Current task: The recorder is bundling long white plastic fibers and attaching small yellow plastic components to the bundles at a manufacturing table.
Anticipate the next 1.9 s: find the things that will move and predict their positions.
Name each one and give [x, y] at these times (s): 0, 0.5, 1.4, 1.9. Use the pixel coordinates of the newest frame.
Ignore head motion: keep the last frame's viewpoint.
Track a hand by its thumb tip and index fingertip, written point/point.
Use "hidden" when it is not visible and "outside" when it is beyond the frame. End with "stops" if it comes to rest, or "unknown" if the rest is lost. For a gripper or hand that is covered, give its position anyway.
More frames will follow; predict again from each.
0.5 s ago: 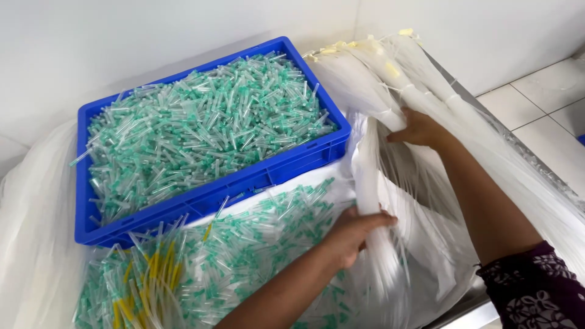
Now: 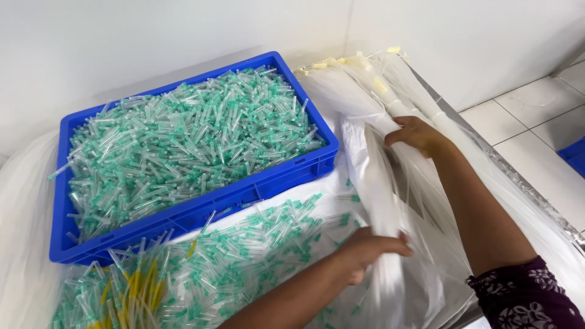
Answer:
bundle of long white plastic tubes: [386, 228] [361, 176] outside [58, 16]
left hand: [406, 252]/[403, 241] [380, 185]/[375, 188] outside [0, 15]/outside
right hand: [388, 144]/[391, 126] [364, 122]/[375, 85] [383, 108]/[390, 86] [307, 81]/[304, 49]

